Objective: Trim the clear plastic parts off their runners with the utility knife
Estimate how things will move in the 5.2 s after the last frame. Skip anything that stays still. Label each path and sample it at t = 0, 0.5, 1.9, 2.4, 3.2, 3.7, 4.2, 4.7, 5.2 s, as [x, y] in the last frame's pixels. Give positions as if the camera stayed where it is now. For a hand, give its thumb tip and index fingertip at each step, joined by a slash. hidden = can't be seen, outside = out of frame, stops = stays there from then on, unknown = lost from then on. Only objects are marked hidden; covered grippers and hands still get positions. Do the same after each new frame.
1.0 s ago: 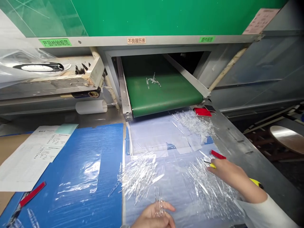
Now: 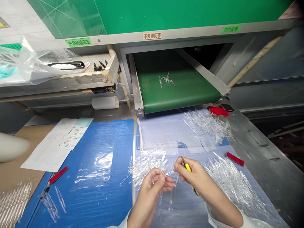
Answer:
yellow and black utility knife: [190, 174] [184, 176] [180, 173] [180, 174] [179, 178] [183, 171] [187, 177] [224, 147] [189, 109]
bunch of clear plastic parts: [159, 184] [150, 177] [150, 172] [153, 175] [149, 177] [151, 180] [159, 180] [157, 166] [167, 100]
branched clear plastic runner: [167, 80] [167, 80] [167, 80] [167, 80] [167, 80] [167, 80] [167, 80] [167, 80] [178, 89]
slender clear plastic part: [173, 185] [168, 164] [161, 177] [161, 177] [161, 179] [164, 176] [171, 177] hidden hidden
left hand: [166, 173]/[165, 177] [165, 168]/[163, 162] [166, 167]/[166, 173] [167, 170]/[166, 180] [166, 171]/[164, 181] [167, 175]/[166, 186] [177, 176]/[176, 193] [168, 159]/[171, 167] [172, 101]/[168, 98]
right hand: [172, 164]/[178, 172] [176, 156]/[178, 165] [170, 170]/[173, 183] [169, 172]/[173, 184] [166, 176]/[172, 188] [173, 167]/[174, 176] [170, 170]/[176, 179] [210, 144]/[220, 152] [179, 97]/[178, 100]

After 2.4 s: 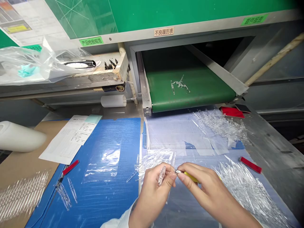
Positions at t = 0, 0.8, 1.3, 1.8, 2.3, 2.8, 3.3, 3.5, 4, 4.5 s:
yellow and black utility knife: [190, 177] [189, 180] [193, 173] [198, 180] [239, 151] [199, 109] [199, 96] [299, 99] [262, 141] [205, 190]
bunch of clear plastic parts: [161, 175] [158, 177] [160, 180] [168, 180] [165, 166] [176, 99] [174, 95] [157, 110] [164, 148] [158, 159]
branched clear plastic runner: [180, 84] [180, 84] [180, 84] [180, 84] [180, 84] [188, 89] [192, 88] [286, 88] [283, 120] hidden
slender clear plastic part: [171, 177] [170, 180] [173, 177] [180, 178] hidden hidden hidden hidden hidden hidden
left hand: [177, 171]/[175, 181] [175, 173]/[173, 182] [176, 177]/[175, 187] [186, 178]/[185, 196] [177, 160]/[179, 168] [181, 101]/[177, 97] [178, 100]/[174, 100] [169, 114]/[166, 116] [182, 145]/[175, 151] [180, 157]/[173, 166]
right hand: [178, 173]/[182, 186] [175, 177]/[181, 189] [183, 169]/[184, 178] [179, 171]/[186, 182] [223, 147]/[234, 156] [189, 96]/[188, 99] [190, 85]/[189, 88] [272, 89]/[271, 94] [243, 123]/[239, 134] [186, 183]/[175, 186]

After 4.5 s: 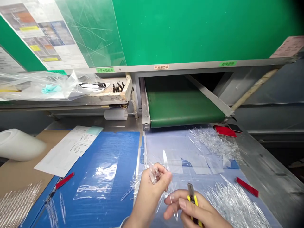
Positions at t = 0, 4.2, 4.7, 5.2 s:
yellow and black utility knife: [195, 206] hidden outside hidden

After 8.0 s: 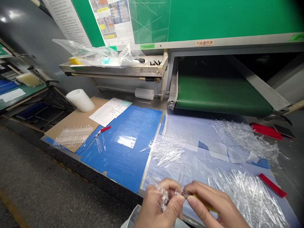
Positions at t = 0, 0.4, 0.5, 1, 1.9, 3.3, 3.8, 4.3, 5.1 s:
yellow and black utility knife: hidden hidden [196, 191] [221, 181] [208, 191] [207, 163] [211, 159] [205, 161] [195, 166]
bunch of clear plastic parts: [163, 198] [162, 190] [162, 190] [169, 196] [163, 178] [176, 168] [168, 160] [163, 148] [170, 159]
slender clear plastic part: hidden hidden hidden hidden hidden hidden [189, 161] [176, 154] [181, 157]
left hand: [184, 194]/[180, 199] [183, 185]/[177, 196] [182, 184]/[176, 196] [188, 186]/[179, 198] [186, 182]/[180, 190] [197, 178]/[194, 179] [182, 155]/[183, 164] [180, 147]/[181, 150] [185, 156]/[181, 163]

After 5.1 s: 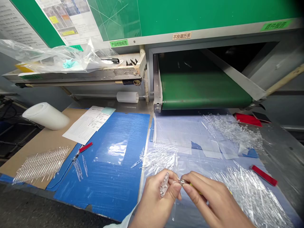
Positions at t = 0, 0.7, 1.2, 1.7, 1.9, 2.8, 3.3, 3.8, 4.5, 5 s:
yellow and black utility knife: [196, 190] [233, 158] [198, 182] [198, 180] [196, 184] [197, 194] [197, 192] [194, 187] [206, 182] [209, 183]
bunch of clear plastic parts: [164, 185] [171, 199] [163, 185] [161, 183] [161, 183] [162, 187] [162, 189] [155, 160] [164, 178] [166, 182]
slender clear plastic part: [177, 181] [181, 189] [178, 191] [175, 190] [175, 190] [176, 195] [176, 193] hidden hidden hidden
left hand: [182, 180]/[179, 187] [187, 197]/[183, 207] [186, 188]/[180, 193] [184, 185]/[180, 191] [183, 185]/[180, 191] [184, 187]/[181, 196] [184, 189]/[182, 196] [157, 161]/[159, 163] [188, 181]/[183, 186] [189, 185]/[185, 188]
right hand: [185, 186]/[185, 198] [215, 162]/[210, 166] [182, 179]/[189, 187] [183, 176]/[189, 186] [185, 181]/[188, 194] [184, 191]/[189, 208] [184, 189]/[187, 202] [193, 187]/[187, 190] [182, 175]/[185, 183] [186, 174]/[187, 184]

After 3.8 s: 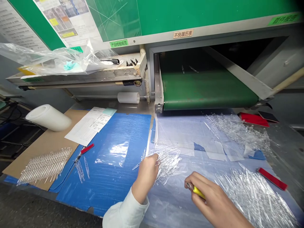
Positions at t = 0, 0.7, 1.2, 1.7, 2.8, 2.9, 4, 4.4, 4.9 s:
yellow and black utility knife: [198, 191] [211, 189] [214, 190] [213, 192] [197, 172] [194, 170] [203, 179] [201, 182] [194, 176]
bunch of clear plastic parts: [157, 162] [165, 183] [168, 187] [169, 188] [174, 173] [177, 179] [172, 180] [160, 165] [160, 165]
slender clear plastic part: hidden hidden hidden hidden hidden hidden [184, 190] [177, 171] [173, 177]
left hand: [159, 163]/[161, 165] [191, 187]/[186, 192] [192, 191]/[188, 194] [190, 189]/[188, 192] [191, 176]/[187, 175] [194, 180]/[189, 180] [190, 180]/[193, 184] [171, 156]/[172, 157] [178, 163]/[175, 170]
right hand: [196, 191]/[190, 195] [185, 181]/[188, 189] [189, 180]/[190, 190] [189, 181]/[190, 191] [183, 166]/[180, 169] [179, 166]/[181, 173] [186, 155]/[189, 164] [185, 169]/[187, 174] [190, 169]/[192, 186]

